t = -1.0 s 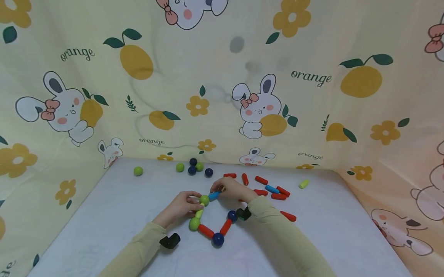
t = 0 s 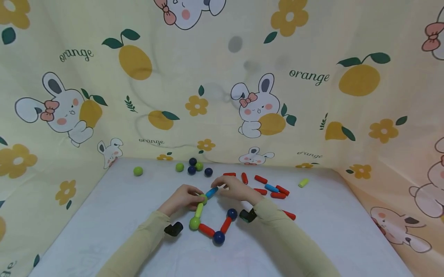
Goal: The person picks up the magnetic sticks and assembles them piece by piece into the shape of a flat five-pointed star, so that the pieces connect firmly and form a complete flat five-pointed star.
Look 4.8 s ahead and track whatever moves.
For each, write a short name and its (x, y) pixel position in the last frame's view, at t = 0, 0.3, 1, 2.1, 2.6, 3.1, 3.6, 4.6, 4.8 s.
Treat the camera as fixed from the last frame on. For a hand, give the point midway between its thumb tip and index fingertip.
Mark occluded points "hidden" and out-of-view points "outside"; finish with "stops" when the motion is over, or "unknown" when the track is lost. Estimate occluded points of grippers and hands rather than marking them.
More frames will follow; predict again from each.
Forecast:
blue magnetic stick: (212, 192) (210, 192) (200, 193) (195, 203) stops
left hand: (209, 197) (207, 197) (201, 201) (199, 212) (200, 212) (199, 212) (197, 211) (179, 171) (177, 161)
right hand: (220, 190) (230, 203) (232, 204) (237, 190) (234, 183) (209, 207) (205, 210) (202, 213) (201, 213)

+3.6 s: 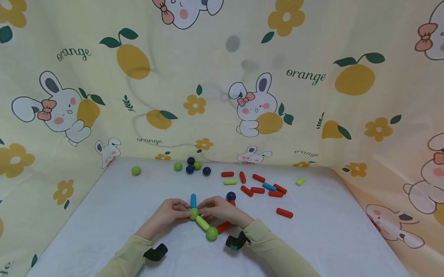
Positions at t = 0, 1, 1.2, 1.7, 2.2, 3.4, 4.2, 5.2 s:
green magnetic ball: (178, 166) (178, 166) (178, 166) (178, 166) (178, 175) (191, 191) (191, 192) (206, 191)
left hand: (195, 210) (178, 170) (175, 160) (183, 157) (186, 174) (195, 186) (198, 193) (208, 195)
right hand: (203, 209) (200, 211) (200, 212) (200, 213) (199, 213) (199, 213) (225, 187) (247, 207)

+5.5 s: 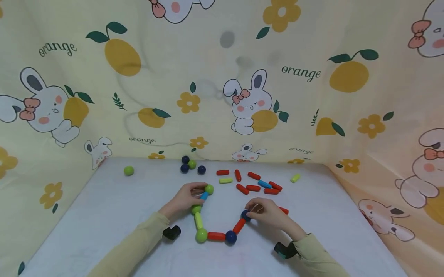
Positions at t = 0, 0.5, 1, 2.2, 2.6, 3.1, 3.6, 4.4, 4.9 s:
green magnetic ball: (209, 189) (211, 190) (211, 190) (212, 191) (212, 191) (212, 191) (212, 191) (217, 195) (218, 195)
red magnetic stick: (283, 210) (279, 208) (258, 195) (222, 196) (222, 196) (222, 198) (222, 197) (226, 203) (227, 204)
left hand: (210, 192) (212, 192) (212, 192) (212, 192) (217, 187) (219, 188) (219, 188) (225, 192) (225, 192)
right hand: (251, 210) (278, 208) (257, 194) (222, 194) (223, 193) (236, 193) (249, 211) (241, 209) (240, 208)

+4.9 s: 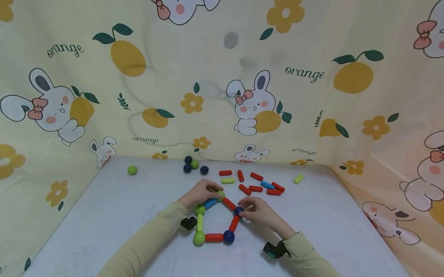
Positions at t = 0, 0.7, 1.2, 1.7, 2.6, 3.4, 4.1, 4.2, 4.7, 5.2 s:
magnetic stick and ball assembly: (218, 219) (218, 219) (216, 218) (215, 217) (214, 217) (200, 205) (198, 201) stops
blue magnetic stick: (210, 203) (211, 203) (208, 202) (206, 201) (204, 201) (191, 191) (188, 188) stops
green magnetic ball: (221, 195) (220, 196) (217, 195) (215, 193) (214, 195) (201, 185) (197, 182) stops
red magnetic stick: (229, 204) (229, 204) (226, 202) (224, 201) (223, 202) (210, 190) (206, 187) stops
red magnetic stick: (245, 189) (245, 189) (245, 189) (245, 189) (245, 189) (244, 190) (241, 191) (237, 193) (226, 198) (226, 198)
left hand: (227, 192) (208, 203) (205, 208) (203, 206) (199, 204) (186, 195) (183, 192) stops
right hand: (242, 209) (242, 208) (239, 206) (236, 205) (237, 205) (248, 187) (244, 190) (241, 192) (232, 196) (246, 190)

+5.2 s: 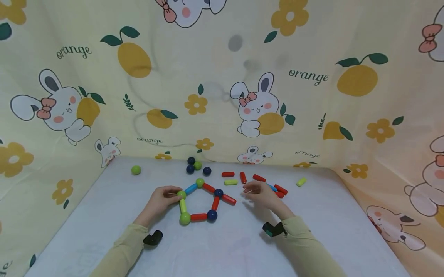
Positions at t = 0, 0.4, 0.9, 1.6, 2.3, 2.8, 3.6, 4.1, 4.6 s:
red magnetic stick: (258, 190) (258, 190) (257, 189) (246, 200) (226, 214) (224, 214) (223, 215) (220, 215) (226, 206)
right hand: (248, 191) (268, 188) (260, 189) (249, 200) (229, 214) (227, 214) (229, 218) (218, 216) (223, 214)

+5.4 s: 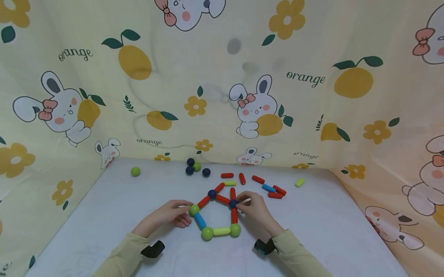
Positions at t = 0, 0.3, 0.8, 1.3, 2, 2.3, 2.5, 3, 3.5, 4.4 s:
magnetic stick and ball assembly: (216, 215) (225, 217) (231, 220) (233, 221) (233, 221) (233, 222) (233, 221) (237, 211) (235, 216) (235, 217)
blue magnetic stick: (201, 222) (215, 233) (231, 241) (234, 241) stops
green magnetic ball: (194, 210) (203, 225) (215, 239) (219, 241) stops
red magnetic stick: (203, 202) (207, 212) (214, 224) stops
red magnetic stick: (219, 188) (213, 191) (209, 200) stops
red magnetic stick: (233, 194) (228, 191) (224, 195) stops
lime green magnetic stick: (230, 183) (220, 185) (211, 189) (210, 191) (211, 190) (212, 189) (213, 184) (214, 180) stops
dark blue magnetic ball: (189, 171) (189, 171) (189, 171) (189, 171) (189, 171) (189, 171) (189, 171) (190, 169) (191, 168) (200, 184)
left hand: (196, 206) (204, 218) (214, 233) (209, 211) (214, 190) (215, 188) (215, 183) (204, 169) (198, 168) (207, 183)
right hand: (240, 202) (241, 198) (247, 204) (255, 211) (256, 211) (257, 212) (256, 212) (260, 201) (258, 206) (259, 208)

